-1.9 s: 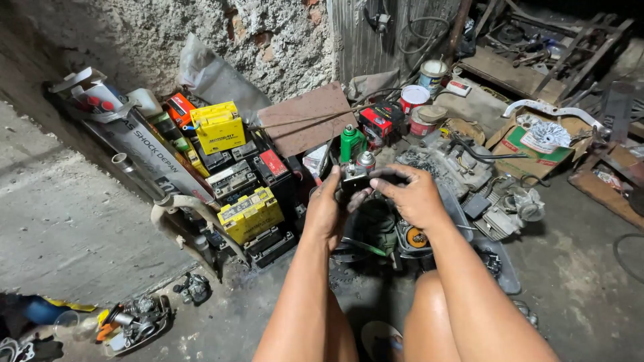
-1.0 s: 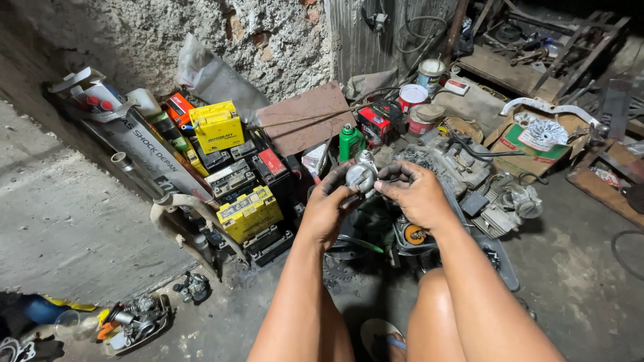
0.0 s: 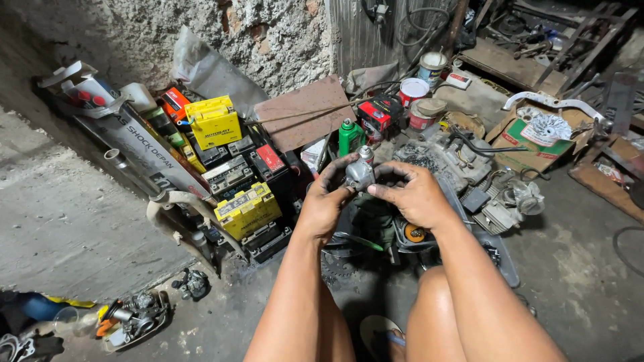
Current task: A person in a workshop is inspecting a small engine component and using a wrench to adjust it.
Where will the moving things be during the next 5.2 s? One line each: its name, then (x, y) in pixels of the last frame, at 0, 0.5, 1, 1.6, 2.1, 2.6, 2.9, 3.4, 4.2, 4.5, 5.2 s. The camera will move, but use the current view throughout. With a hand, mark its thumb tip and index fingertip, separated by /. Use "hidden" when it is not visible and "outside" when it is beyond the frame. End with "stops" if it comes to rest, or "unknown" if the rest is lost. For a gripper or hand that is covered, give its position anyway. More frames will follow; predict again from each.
small silver metal engine part: (359, 175) (359, 175) (358, 185) (332, 200) (328, 181) stops
green-handled wire brush: (361, 241) (361, 241) (361, 241) hidden hidden (370, 185) (377, 171) (362, 181) (364, 186) stops
left hand: (352, 190)/(354, 154) (354, 189)/(354, 155) (358, 170)/(352, 167) (318, 160)/(334, 170) (312, 167)/(326, 171) (319, 160)/(336, 176) (311, 162)/(328, 180) (307, 159)/(316, 175) (307, 162)/(314, 179) (305, 159)/(315, 177) (306, 162)/(325, 178)
right hand: (372, 189)/(375, 173) (370, 189)/(372, 175) (368, 189)/(370, 174) (354, 246)/(362, 225) (364, 237)/(367, 232) (381, 203)/(384, 197) (392, 180)/(398, 177) (376, 189)/(379, 182) (376, 192)/(379, 186) (378, 192)/(381, 185) (379, 191)/(386, 186)

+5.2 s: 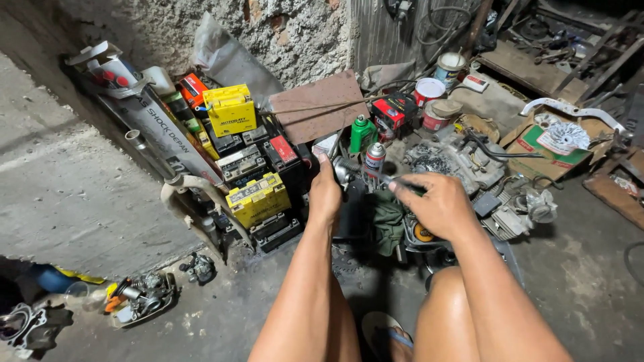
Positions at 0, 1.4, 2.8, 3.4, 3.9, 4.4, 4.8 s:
small silver metal engine part: (341, 172) (348, 170) (356, 166) (349, 169) (349, 169) (346, 176) (344, 174)
green-handled wire brush: (383, 178) (390, 174) (401, 167) (399, 166) (389, 170) (382, 178) (384, 177)
left hand: (324, 154)/(340, 171) (333, 156)/(345, 164) (348, 162)/(350, 149) (337, 159)/(341, 155) (339, 157)/(343, 148) (332, 150)/(348, 161) (331, 149)/(354, 163)
right hand: (394, 187)/(402, 182) (403, 183)/(405, 180) (414, 177)/(419, 177) (411, 185)/(416, 182) (403, 182)/(409, 178) (393, 187)/(401, 183) (401, 185)/(405, 184)

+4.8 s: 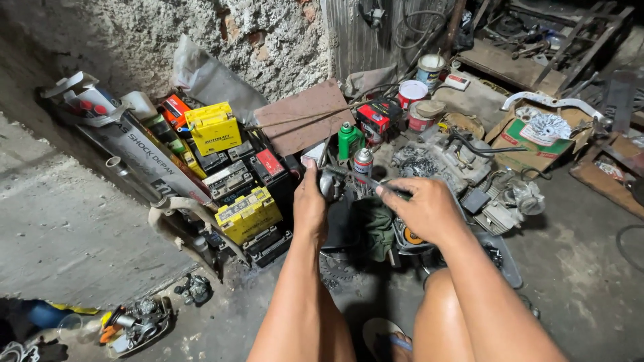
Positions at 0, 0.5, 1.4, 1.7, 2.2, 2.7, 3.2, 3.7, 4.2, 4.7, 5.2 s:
small silver metal engine part: (328, 183) (331, 179) (333, 176) (332, 176) (332, 175) (330, 176) (323, 179) (322, 176) (323, 176) (324, 175) (314, 179)
green-handled wire brush: (368, 182) (372, 173) (381, 169) (380, 174) (375, 175) (380, 175) (360, 222) (363, 234) (393, 172) (373, 178) (379, 175)
left hand: (313, 159)/(337, 171) (325, 165)/(329, 168) (323, 166)/(326, 161) (323, 166)/(326, 164) (325, 164)/(326, 161) (321, 165)/(322, 165) (297, 162)/(322, 171) (297, 160)/(322, 173) (303, 159)/(322, 170) (307, 159)/(322, 169) (286, 165)/(314, 171)
right hand: (384, 189)/(390, 188) (385, 186)/(393, 181) (392, 178)/(400, 174) (387, 184)/(402, 177) (386, 181)/(399, 179) (395, 182)/(406, 178) (378, 226)/(374, 217) (376, 235)/(384, 237) (403, 174)/(406, 171) (391, 192)/(392, 177) (396, 191)/(398, 179)

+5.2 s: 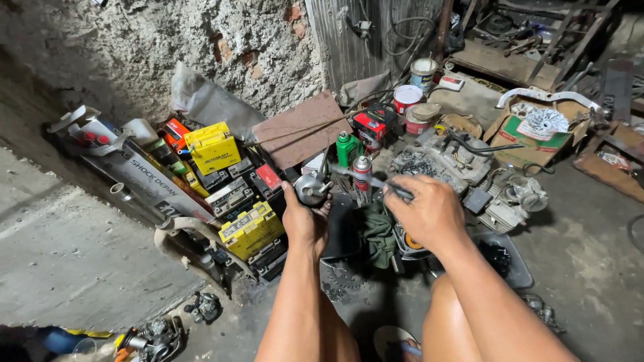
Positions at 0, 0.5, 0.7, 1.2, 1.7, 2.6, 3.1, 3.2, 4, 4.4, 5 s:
small silver metal engine part: (311, 190) (311, 192) (311, 190) (317, 185) (318, 186) (324, 178) (322, 177) (322, 177) (315, 177) (318, 173) (310, 174)
green-handled wire brush: (373, 182) (367, 185) (369, 185) (366, 185) (365, 186) (371, 180) (377, 177) (372, 180) (373, 177) (368, 181) (361, 194)
left hand: (283, 179)/(310, 182) (282, 181)/(317, 180) (284, 178)/(313, 183) (293, 176)/(316, 184) (297, 176)/(323, 185) (315, 174)/(318, 173) (312, 176)/(312, 174) (313, 175)/(313, 174) (286, 177)/(326, 178) (288, 174)/(325, 177) (284, 180)/(318, 179)
right hand: (391, 197)/(393, 185) (385, 194)/(388, 184) (387, 191)/(390, 185) (387, 198)/(388, 183) (389, 201)/(389, 185) (391, 189)/(390, 182) (393, 186)/(395, 178) (388, 190)/(391, 182) (387, 187)/(390, 180) (387, 189)/(382, 184) (375, 200)/(370, 189)

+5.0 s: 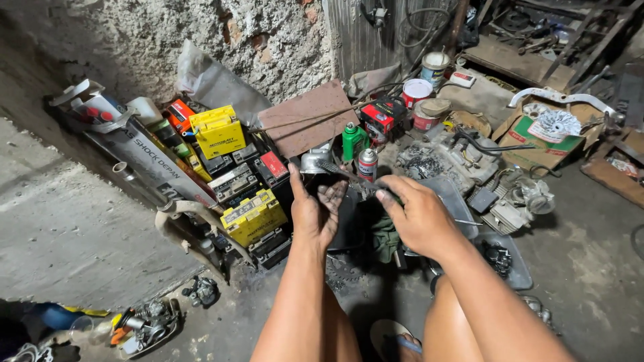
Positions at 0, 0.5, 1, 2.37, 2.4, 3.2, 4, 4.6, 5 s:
small silver metal engine part: (317, 164) (323, 167) (318, 167) (322, 172) (322, 172) (322, 172) (321, 168) (326, 170) (333, 171)
green-handled wire brush: (368, 187) (379, 176) (382, 172) (379, 180) (379, 180) (381, 171) (375, 180) (379, 174) (382, 173)
left hand: (290, 168)/(323, 169) (304, 166)/(323, 175) (296, 167)/(323, 170) (309, 166)/(316, 168) (309, 165)/(316, 168) (310, 168)/(313, 162) (310, 166)/(307, 163) (321, 165)/(314, 160) (332, 169)/(322, 161)
right hand: (383, 193)/(378, 182) (391, 188)/(385, 178) (399, 184)/(395, 176) (402, 192)/(402, 178) (402, 192)/(401, 179) (399, 187)/(401, 175) (401, 197)/(400, 182) (395, 185)/(398, 177) (401, 183)/(401, 174)

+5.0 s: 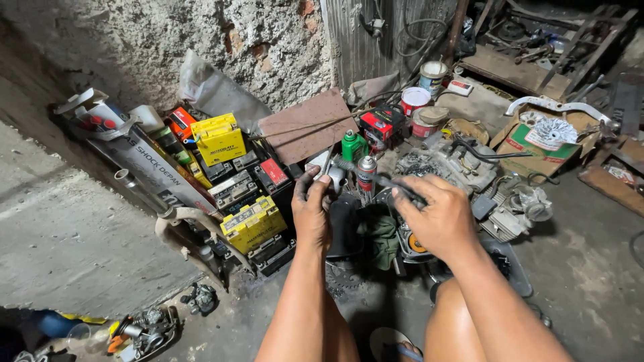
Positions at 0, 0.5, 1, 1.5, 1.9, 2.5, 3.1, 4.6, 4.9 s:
small silver metal engine part: (333, 178) (333, 177) (347, 180) (337, 187) (338, 187) (328, 185) (326, 185) (327, 180) (319, 179)
green-handled wire brush: (381, 180) (385, 178) (395, 180) (383, 186) (378, 186) (380, 186) (374, 189) (372, 189) (381, 186)
left hand: (332, 176)/(322, 168) (331, 178)/(321, 167) (355, 197)/(335, 165) (348, 196)/(326, 168) (348, 199)/(327, 166) (341, 198)/(315, 167) (339, 197)/(314, 167) (340, 195)/(317, 166) (329, 193)/(303, 166)
right hand: (400, 190)/(400, 181) (403, 187)/(406, 181) (410, 190)/(411, 181) (403, 195)/(408, 187) (399, 202)/(401, 189) (401, 201)/(405, 188) (397, 205)/(402, 195) (389, 206)/(394, 198) (396, 201)/(404, 192)

